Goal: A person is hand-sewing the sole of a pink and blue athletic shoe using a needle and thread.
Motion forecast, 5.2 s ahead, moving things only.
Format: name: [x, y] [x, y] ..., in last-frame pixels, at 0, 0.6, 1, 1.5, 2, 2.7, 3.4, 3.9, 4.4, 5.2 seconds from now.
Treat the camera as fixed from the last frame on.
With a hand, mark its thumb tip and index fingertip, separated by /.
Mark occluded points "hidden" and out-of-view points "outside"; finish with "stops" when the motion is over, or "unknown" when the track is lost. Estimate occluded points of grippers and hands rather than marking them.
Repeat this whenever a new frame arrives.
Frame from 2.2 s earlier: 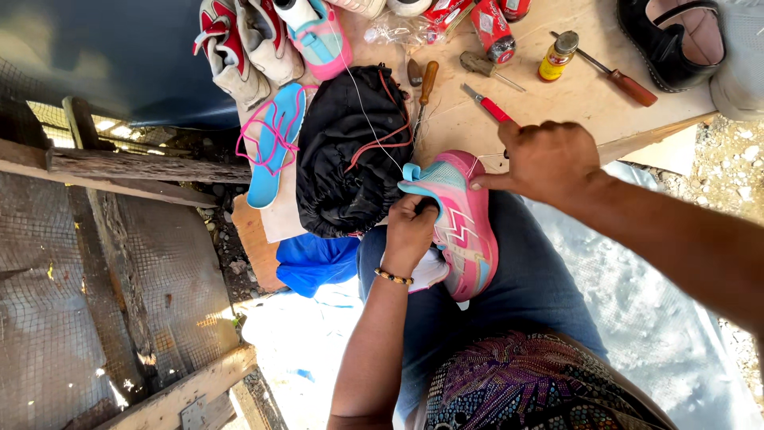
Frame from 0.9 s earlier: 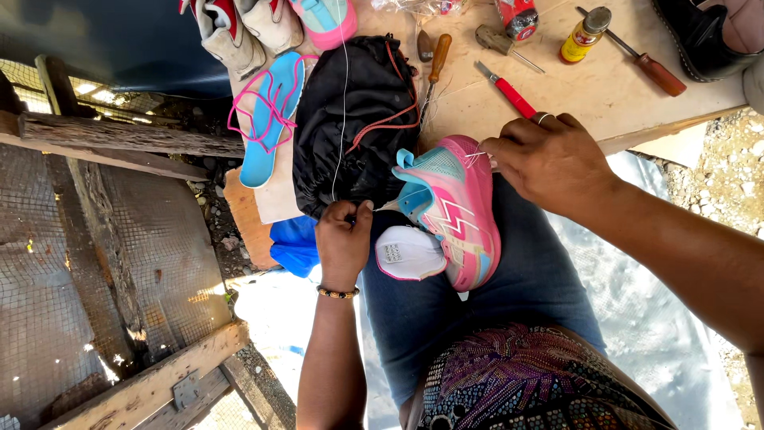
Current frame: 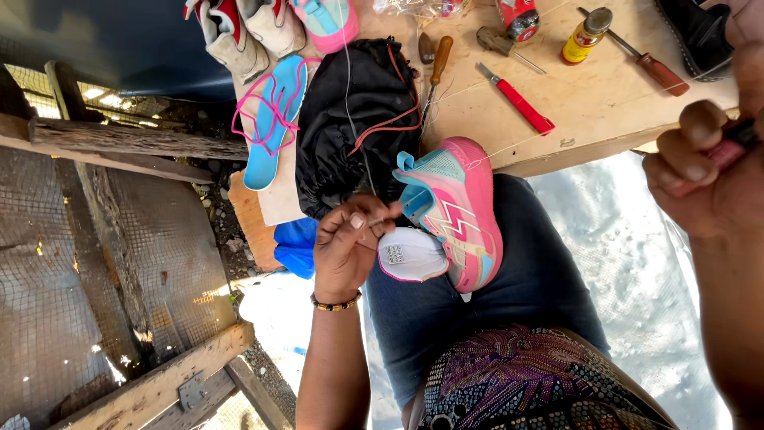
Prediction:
sewing awl with hooked needle: [723, 147] [547, 189] [494, 174] [491, 171] [561, 222] [532, 217] [542, 213] [547, 208] [482, 177] [477, 182]
white sewing thread: [362, 155] [385, 141] [381, 136] [365, 148] [327, 154] [344, 145] [379, 141] [378, 129] stops
left hand: [364, 217]/[362, 230] [440, 201]/[429, 197] [438, 202]/[426, 200] [368, 198]/[352, 221] [346, 228]/[337, 226] [469, 222]/[448, 229] [494, 235]/[476, 229] [456, 207]/[438, 213] [434, 207]/[431, 210] [436, 212]/[435, 208]
right hand: [734, 76]/[712, 123] [537, 154]/[542, 180] [459, 186]/[497, 166] [460, 185]/[491, 172] [542, 225]/[544, 222] [524, 225]/[528, 207] [532, 225]/[536, 207] [540, 219]/[529, 206] [473, 184]/[457, 163] [476, 183]/[456, 170]

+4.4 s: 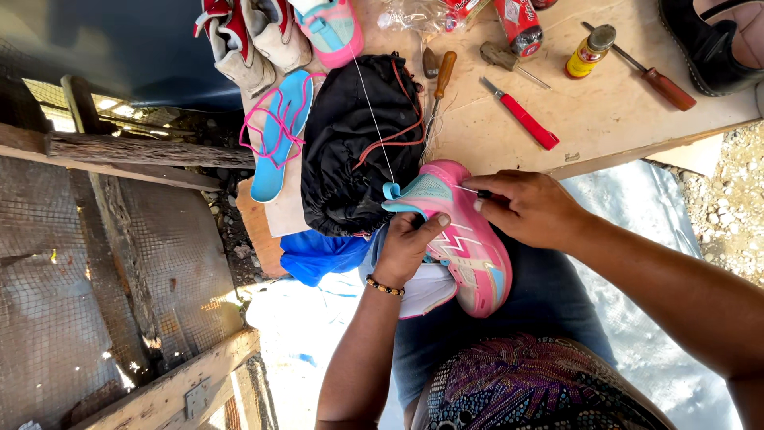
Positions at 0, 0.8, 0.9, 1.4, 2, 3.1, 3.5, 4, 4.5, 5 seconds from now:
sewing awl with hooked needle: [487, 195] [482, 199] [481, 198] hidden hidden hidden hidden hidden [485, 170] [510, 179]
white sewing thread: [383, 146] [383, 146] [383, 146] [383, 146] [383, 146] [338, 179] [338, 158] [392, 147] stops
left hand: [439, 222]/[436, 224] [441, 227]/[441, 222] [442, 227]/[440, 226] [447, 228]/[441, 241] [446, 227]/[443, 237] [407, 226]/[394, 210] [373, 256]/[383, 250] [431, 210]/[442, 210] [428, 218]/[435, 216] [422, 218]/[414, 232]
right hand: [478, 201]/[462, 180] [481, 200]/[461, 187] [479, 197]/[459, 187] [470, 193]/[479, 196] [459, 199]/[449, 191] [462, 198]/[468, 182] [465, 198]/[471, 184] [455, 197]/[456, 180] [459, 194]/[502, 159] [502, 175]/[507, 174]

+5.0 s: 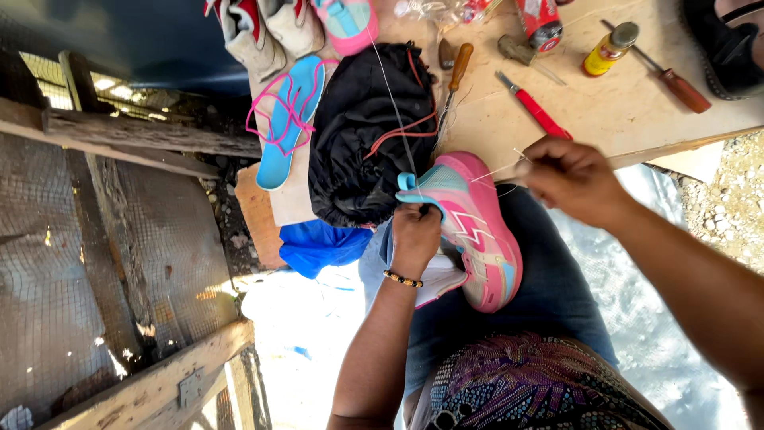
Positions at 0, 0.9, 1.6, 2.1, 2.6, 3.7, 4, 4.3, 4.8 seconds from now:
sewing awl with hooked needle: [525, 174] [499, 179] [503, 184] [681, 155] hidden [492, 183] [495, 185] [545, 160] [498, 196]
white sewing thread: [405, 139] [373, 161] [373, 161] [375, 162] [403, 150] [398, 148] [402, 151] [381, 150] [381, 139]
left hand: [430, 212]/[423, 225] [389, 226]/[375, 210] [426, 225]/[423, 217] [440, 218]/[417, 242] [425, 225]/[420, 213] [400, 221]/[380, 239] [384, 221]/[369, 238] [440, 218]/[426, 232] [443, 213]/[439, 220]
right hand: [518, 170]/[522, 170] [495, 178]/[488, 169] [499, 188]/[496, 178] [716, 124]/[680, 84] [555, 164]/[541, 146] [457, 205]/[488, 178] [463, 203]/[489, 179] [545, 163]/[524, 158] [493, 199]/[474, 182]

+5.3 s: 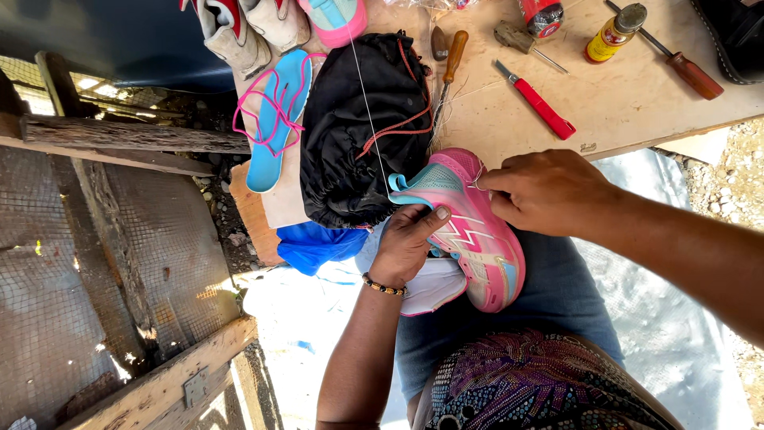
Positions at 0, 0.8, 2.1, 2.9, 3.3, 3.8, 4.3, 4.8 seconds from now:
sewing awl with hooked needle: [493, 191] hidden hidden hidden hidden hidden [504, 191] [509, 186]
white sewing thread: [374, 136] [374, 136] [376, 142] [381, 133] [381, 138] [384, 138] [386, 136] [341, 152]
left hand: [447, 214]/[445, 218] [451, 212]/[445, 221] [421, 233]/[421, 220] [435, 205]/[440, 196] [441, 206]/[447, 201] [444, 204]/[449, 208] [428, 208]/[430, 222] [355, 218]/[349, 217]
right hand: [492, 194]/[491, 192] [471, 193]/[467, 181] [483, 189]/[500, 185] [481, 192]/[495, 182] [491, 186]/[503, 171] [489, 186]/[488, 191] [466, 211]/[495, 176] [492, 204]/[492, 174]

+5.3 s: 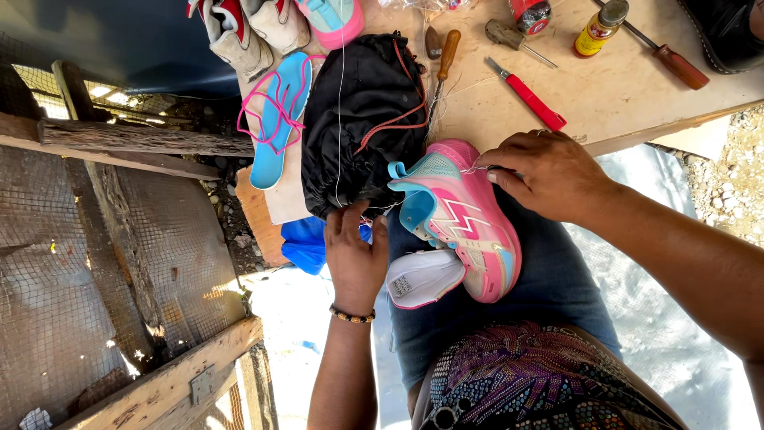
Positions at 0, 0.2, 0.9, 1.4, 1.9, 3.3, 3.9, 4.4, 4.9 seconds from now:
sewing awl with hooked needle: [501, 171] [496, 171] [534, 168] [501, 177] [500, 175] [488, 173] [522, 164] [495, 187] [492, 186]
white sewing thread: [339, 153] [339, 154] [338, 157] [339, 155] [339, 157] [402, 133] [391, 137] [367, 131] [367, 131]
left hand: [380, 221]/[368, 201] [405, 223]/[398, 209] [455, 215]/[428, 223] [456, 215]/[434, 214] [458, 216]/[436, 215] [449, 216]/[430, 207] [421, 216]/[411, 208] [445, 206]/[435, 211] [443, 207]/[437, 207]
right hand: [488, 171]/[479, 162] [497, 174]/[489, 161] [519, 173]/[517, 140] [492, 178]/[485, 166] [490, 181]/[481, 172] [450, 193]/[490, 166] [486, 170]/[497, 145] [489, 193]/[470, 176] [488, 190]/[469, 176]

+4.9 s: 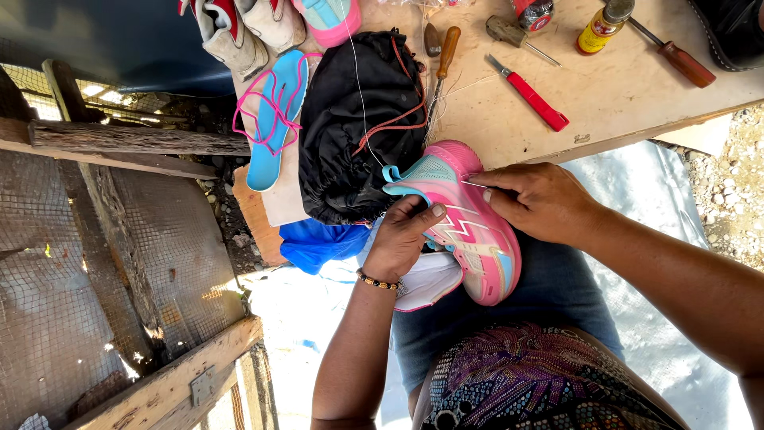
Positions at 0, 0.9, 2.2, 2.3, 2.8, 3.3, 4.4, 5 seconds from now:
sewing awl with hooked needle: [494, 189] hidden hidden hidden hidden [485, 176] [495, 186] [497, 181]
white sewing thread: [365, 134] [365, 134] [385, 128] [372, 130] [383, 129] [384, 126] [362, 149] [361, 149]
left hand: [444, 209]/[438, 210] [447, 216]/[443, 215] [419, 206]/[422, 200] [427, 199]/[433, 197] [431, 199]/[440, 193] [433, 202]/[441, 194] [349, 212]/[348, 223] [339, 222]/[336, 225]
right hand: [490, 193]/[471, 178] [477, 191]/[478, 185] [475, 186]/[479, 173] [472, 189]/[473, 175] [476, 185]/[473, 170] [479, 187]/[507, 166] [475, 207]/[483, 176] [498, 181]/[492, 173]

